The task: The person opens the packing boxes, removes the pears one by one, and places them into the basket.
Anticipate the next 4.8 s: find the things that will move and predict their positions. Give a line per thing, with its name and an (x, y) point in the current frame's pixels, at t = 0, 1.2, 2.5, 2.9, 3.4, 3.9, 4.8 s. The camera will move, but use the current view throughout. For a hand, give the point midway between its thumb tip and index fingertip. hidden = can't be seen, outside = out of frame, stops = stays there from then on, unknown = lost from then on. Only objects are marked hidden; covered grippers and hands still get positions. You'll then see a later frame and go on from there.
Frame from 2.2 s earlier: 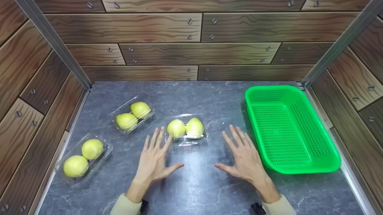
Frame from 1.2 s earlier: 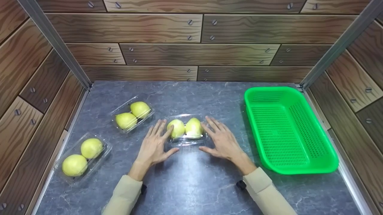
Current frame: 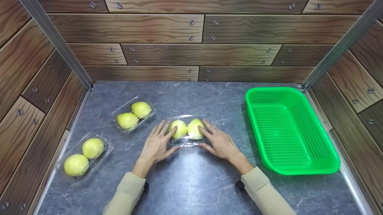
clear plastic clamshell box: (188, 131) (198, 137) (200, 144) stops
yellow-green pear: (196, 128) (206, 137) (209, 143) (209, 143) (209, 143) (209, 144) (207, 148)
left hand: (185, 138) (194, 145) (194, 149) (188, 150) (187, 153) (186, 150) (182, 145)
right hand: (204, 138) (214, 146) (218, 154) (219, 157) (220, 157) (219, 159) (213, 166)

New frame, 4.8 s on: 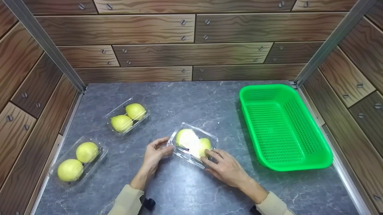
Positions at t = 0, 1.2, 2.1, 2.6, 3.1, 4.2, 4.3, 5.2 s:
left hand: (178, 145) (185, 157) (188, 157) (187, 156) (186, 154) (186, 150) (186, 150) (189, 151)
right hand: (209, 165) (221, 156) (219, 156) (218, 158) (215, 160) stops

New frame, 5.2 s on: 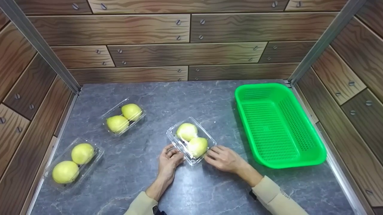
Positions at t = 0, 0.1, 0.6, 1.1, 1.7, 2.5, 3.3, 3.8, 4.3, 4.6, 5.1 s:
right hand: (211, 159) (211, 159) (209, 159) (210, 158) (208, 159) (207, 162) (209, 161) (209, 160) (212, 152) (212, 150) (218, 144)

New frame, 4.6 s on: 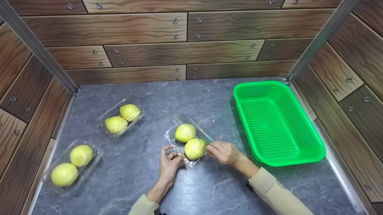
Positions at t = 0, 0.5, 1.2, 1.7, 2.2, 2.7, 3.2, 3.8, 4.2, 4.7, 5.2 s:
clear plastic clamshell box: (189, 142) (189, 139) (191, 136) stops
left hand: (185, 153) (183, 152) (173, 138) (173, 137) (173, 143) (174, 149) (175, 151) (173, 143) (174, 141) (176, 145) (178, 148)
right hand: (211, 150) (217, 143) (222, 137) (224, 133) (224, 124) (222, 117) (221, 115) (221, 119) (221, 122) (218, 121) (214, 118)

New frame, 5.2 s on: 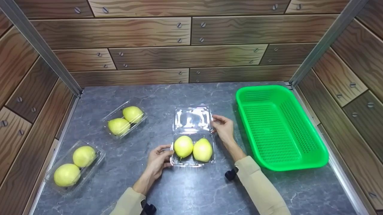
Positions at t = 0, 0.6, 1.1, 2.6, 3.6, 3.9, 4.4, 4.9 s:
right hand: (217, 122) (217, 120) (217, 121) (209, 148) (207, 151) stops

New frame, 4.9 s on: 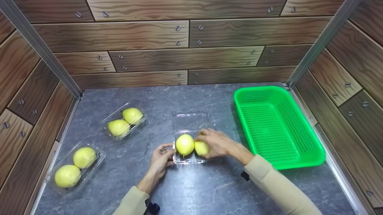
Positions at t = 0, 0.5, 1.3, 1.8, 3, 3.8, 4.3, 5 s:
yellow-green pear: (203, 148) (208, 142) (232, 127) (250, 118) (266, 107) (266, 114) stops
right hand: (204, 151) (209, 146) (232, 131) (250, 121) (266, 108) (266, 114) (267, 113) (259, 107)

